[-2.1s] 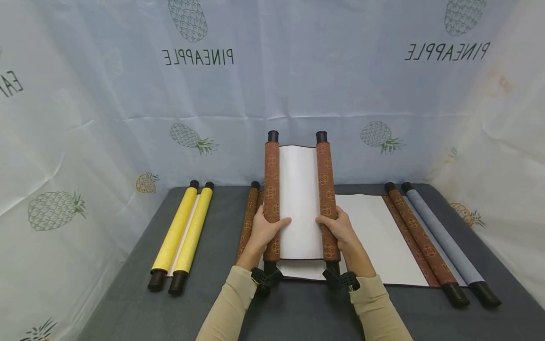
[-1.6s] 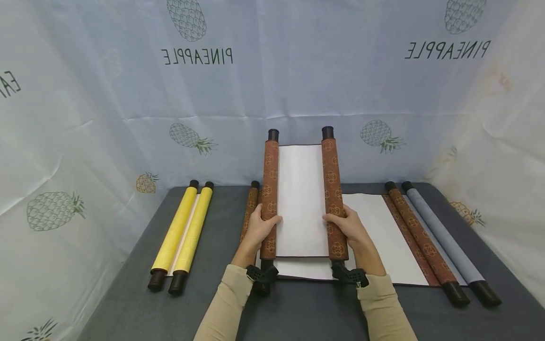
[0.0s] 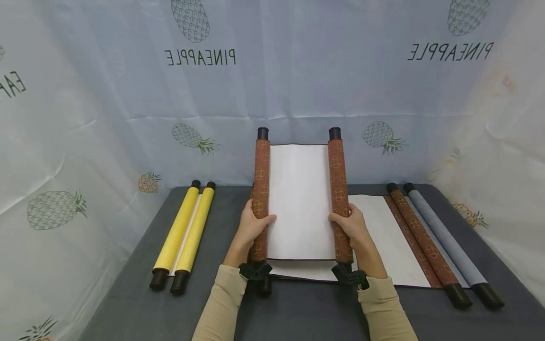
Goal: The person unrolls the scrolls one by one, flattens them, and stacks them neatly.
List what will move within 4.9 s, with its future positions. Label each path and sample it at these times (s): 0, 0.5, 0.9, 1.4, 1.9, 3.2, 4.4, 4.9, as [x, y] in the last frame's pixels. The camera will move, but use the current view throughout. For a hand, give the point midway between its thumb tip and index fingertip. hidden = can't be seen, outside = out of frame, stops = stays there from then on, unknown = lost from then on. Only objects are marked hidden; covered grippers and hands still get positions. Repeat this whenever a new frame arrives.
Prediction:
left hand: [262, 207] [260, 208] [262, 207] [259, 206] [257, 206] [255, 208] [247, 203] [245, 203]
right hand: [336, 212] [340, 213] [341, 211] [347, 209] [350, 208] [354, 209] [356, 210] [359, 210]

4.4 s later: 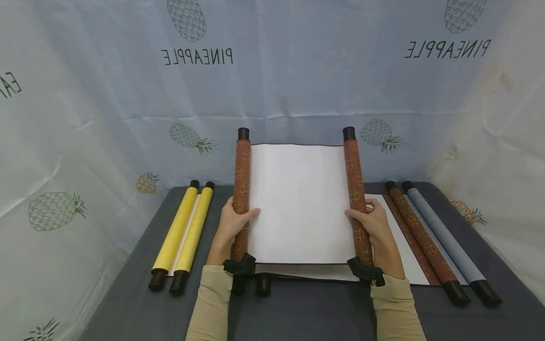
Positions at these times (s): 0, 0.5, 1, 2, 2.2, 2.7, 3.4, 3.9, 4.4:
left hand: [245, 203] [243, 203] [246, 204] [238, 203] [237, 204] [235, 202] [231, 203] [222, 199] [223, 202]
right hand: [354, 208] [357, 209] [370, 205] [369, 203] [369, 204] [373, 206] [376, 202] [379, 200] [381, 204]

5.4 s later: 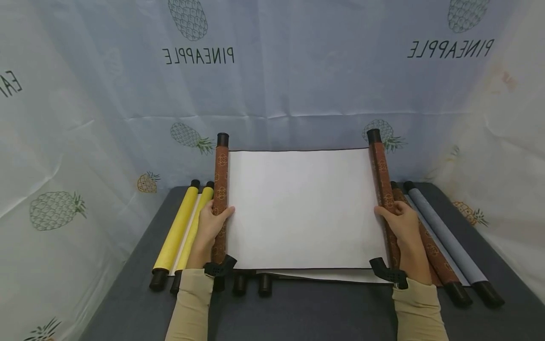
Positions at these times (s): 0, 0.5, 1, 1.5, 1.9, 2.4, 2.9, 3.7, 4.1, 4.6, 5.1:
left hand: [223, 204] [222, 204] [220, 203] [220, 201] [222, 203] [222, 205] [213, 205] [213, 203] [212, 201] [209, 196] [210, 202]
right hand: [391, 205] [393, 205] [398, 205] [400, 205] [397, 209] [399, 210] [398, 208] [404, 207] [408, 206] [412, 205] [412, 206]

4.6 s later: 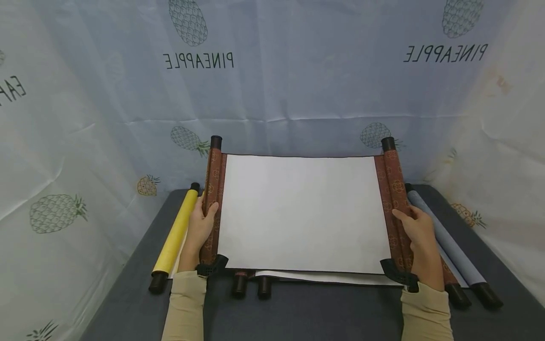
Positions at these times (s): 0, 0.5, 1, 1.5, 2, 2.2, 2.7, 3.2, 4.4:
reddish-brown patterned scroll: [302, 213] [302, 214] [305, 215] [306, 214] [304, 216] [304, 218] [306, 227] [309, 230] [310, 232]
left hand: [208, 199] [210, 205] [208, 203] [205, 199] [207, 200] [209, 202] [214, 209] [220, 213] [226, 220]
right hand: [410, 207] [410, 208] [412, 208] [411, 205] [410, 207] [409, 210] [405, 220] [404, 224] [401, 226]

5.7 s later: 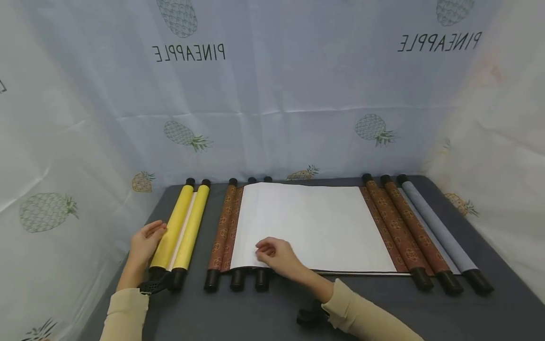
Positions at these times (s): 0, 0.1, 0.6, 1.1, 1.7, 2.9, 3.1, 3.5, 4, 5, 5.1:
yellow scroll: [182, 232] [182, 232] [182, 232] [182, 233] [185, 226] [228, 193] [240, 184] [260, 174] [279, 174] [292, 171] [289, 172]
left hand: [160, 226] [157, 228] [156, 245] [162, 252] [170, 248] [232, 223] [243, 215] [262, 208] [278, 209] [292, 201] [291, 201]
right hand: [255, 254] [240, 257] [187, 267] [179, 267] [185, 255] [249, 234] [260, 229] [278, 220] [290, 214] [301, 206] [300, 207]

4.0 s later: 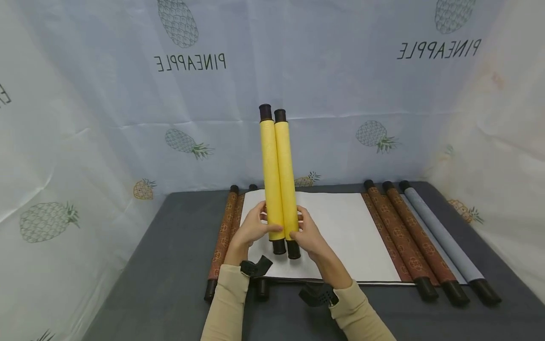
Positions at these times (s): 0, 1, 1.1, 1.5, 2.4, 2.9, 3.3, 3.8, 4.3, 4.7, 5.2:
yellow scroll: [279, 181] [292, 178] [290, 179] [286, 177] [291, 182] [291, 183] [292, 183] [294, 183] stops
left hand: [278, 216] [293, 208] [292, 208] [288, 205] [283, 200] [283, 203] [280, 206] [279, 205] [276, 204] stops
right hand: [291, 221] [302, 213] [301, 214] [302, 210] [305, 209] [304, 212] [308, 213] [311, 210] [316, 210] [322, 210] [322, 212]

